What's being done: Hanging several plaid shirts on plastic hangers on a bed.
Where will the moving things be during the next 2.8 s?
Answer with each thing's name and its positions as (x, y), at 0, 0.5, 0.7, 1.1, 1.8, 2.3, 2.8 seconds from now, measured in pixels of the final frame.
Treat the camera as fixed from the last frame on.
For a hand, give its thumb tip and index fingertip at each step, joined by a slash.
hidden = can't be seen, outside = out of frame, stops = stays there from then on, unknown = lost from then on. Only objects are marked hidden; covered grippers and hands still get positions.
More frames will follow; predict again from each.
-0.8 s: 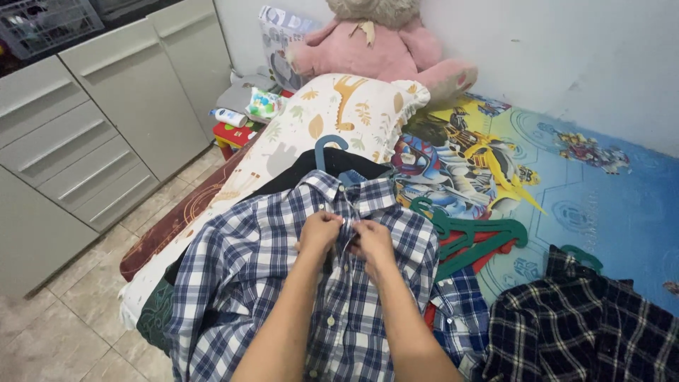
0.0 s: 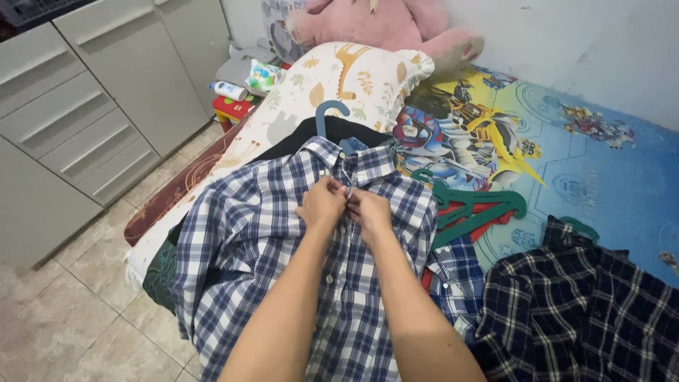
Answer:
left hand: (343, 189)/(339, 189) (353, 186)/(344, 188) (345, 187)/(341, 187) (345, 188)/(340, 190) (349, 190)/(339, 179) (323, 182)/(318, 171) (258, 169)/(253, 168)
right hand: (354, 190)/(350, 192) (351, 193)/(349, 192) (351, 190)/(349, 189) (352, 187)/(354, 191) (355, 187)/(352, 191) (364, 182)/(366, 186) (404, 189)/(415, 194)

